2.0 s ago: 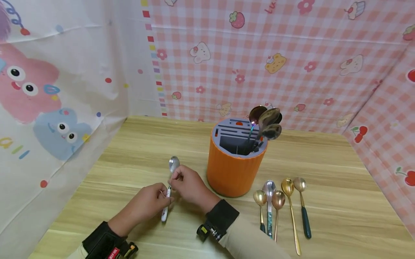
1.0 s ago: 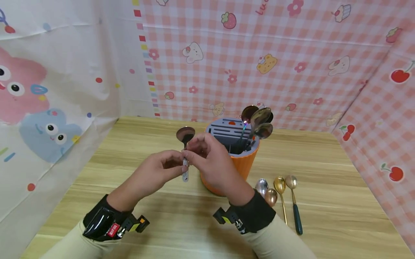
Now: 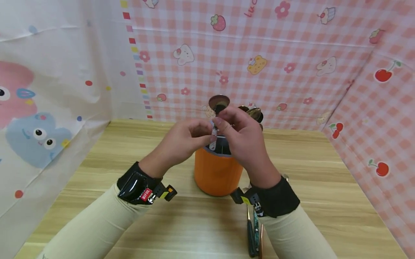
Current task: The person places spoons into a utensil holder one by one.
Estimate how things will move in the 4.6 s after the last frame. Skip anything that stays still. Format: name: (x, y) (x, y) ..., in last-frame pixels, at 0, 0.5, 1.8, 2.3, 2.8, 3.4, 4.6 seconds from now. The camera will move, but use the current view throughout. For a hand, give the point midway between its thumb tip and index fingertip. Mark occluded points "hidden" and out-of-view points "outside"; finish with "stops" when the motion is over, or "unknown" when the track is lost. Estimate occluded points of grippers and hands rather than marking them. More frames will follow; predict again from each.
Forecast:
small silver spoon with white handle: (215, 125) hidden (213, 135) stops
left hand: (214, 136) (206, 138) (232, 190) (242, 202) (244, 204) (245, 212) (242, 215)
right hand: (215, 120) (213, 120) (242, 177) (245, 195) (250, 199) (249, 204) (244, 200)

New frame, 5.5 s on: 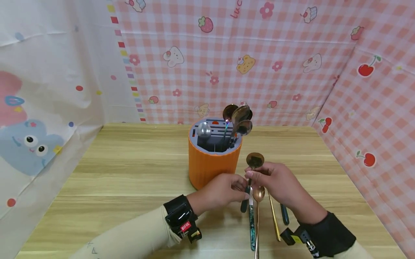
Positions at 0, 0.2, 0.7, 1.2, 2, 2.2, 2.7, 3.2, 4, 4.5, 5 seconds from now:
small gold spoon with dark green handle: (250, 183) (249, 175) (239, 144) (224, 116) (208, 133) (203, 136) stops
left hand: (245, 191) (245, 183) (236, 156) (222, 132) (203, 139) (203, 140) (231, 161) (243, 187) (243, 215) (246, 216) (250, 216)
right hand: (244, 172) (243, 163) (235, 134) (218, 111) (206, 124) (212, 120) (232, 139) (241, 168) (245, 193) (249, 197) (250, 198)

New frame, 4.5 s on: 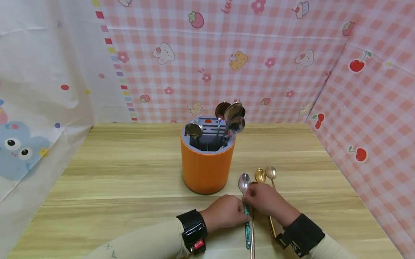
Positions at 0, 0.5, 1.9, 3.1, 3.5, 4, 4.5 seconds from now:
silver spoon with teal patterned handle: (246, 210) (247, 210) (239, 197) (244, 175) (245, 165) (239, 140) (219, 114)
left hand: (241, 215) (245, 214) (238, 206) (239, 185) (240, 176) (235, 155) (218, 132)
right hand: (243, 196) (244, 197) (239, 184) (243, 165) (244, 155) (239, 133) (220, 109)

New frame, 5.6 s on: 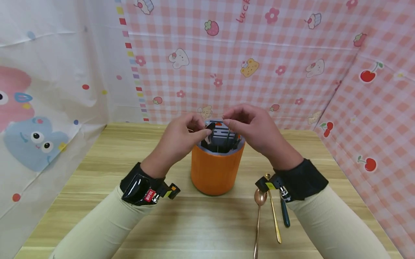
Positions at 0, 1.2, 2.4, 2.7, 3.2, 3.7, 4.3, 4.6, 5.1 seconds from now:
long copper spoon: (258, 225) (258, 225) (260, 225) (258, 224) (257, 215) (258, 204) (260, 177) (259, 160) (244, 127)
left hand: (206, 131) (250, 191) (256, 229) (254, 229) (252, 224) (253, 217) (255, 193) (254, 177) (240, 149)
right hand: (224, 121) (250, 176) (257, 206) (255, 205) (254, 196) (254, 188) (257, 163) (257, 148) (243, 119)

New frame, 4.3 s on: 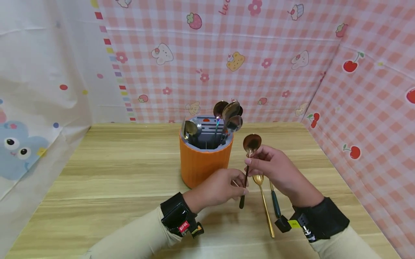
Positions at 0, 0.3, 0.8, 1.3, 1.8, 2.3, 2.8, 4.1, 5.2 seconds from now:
long copper spoon: (247, 172) (245, 156) (228, 124) (204, 110) (197, 125) (209, 129) stops
left hand: (244, 188) (242, 173) (226, 145) (206, 129) (197, 127) (203, 136) (221, 144) (258, 197) (261, 205)
right hand: (244, 158) (244, 143) (228, 115) (205, 101) (196, 107) (205, 112) (222, 128) (258, 182) (257, 190)

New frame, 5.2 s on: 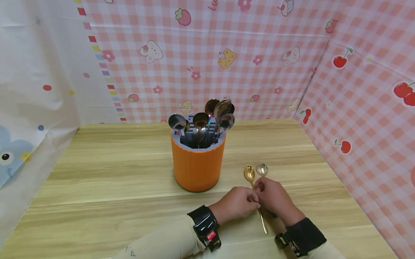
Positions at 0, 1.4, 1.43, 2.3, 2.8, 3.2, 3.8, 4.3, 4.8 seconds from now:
long gold spoon: (257, 200) (255, 195) (255, 194) (252, 174) (247, 168) (241, 150) (213, 117) (195, 120) (188, 127)
left hand: (255, 202) (254, 202) (253, 202) (248, 184) (243, 180) (236, 165) (211, 136) (195, 137) (191, 141)
right hand: (251, 187) (249, 182) (249, 181) (249, 160) (246, 145) (239, 126) (209, 94) (190, 102) (193, 107)

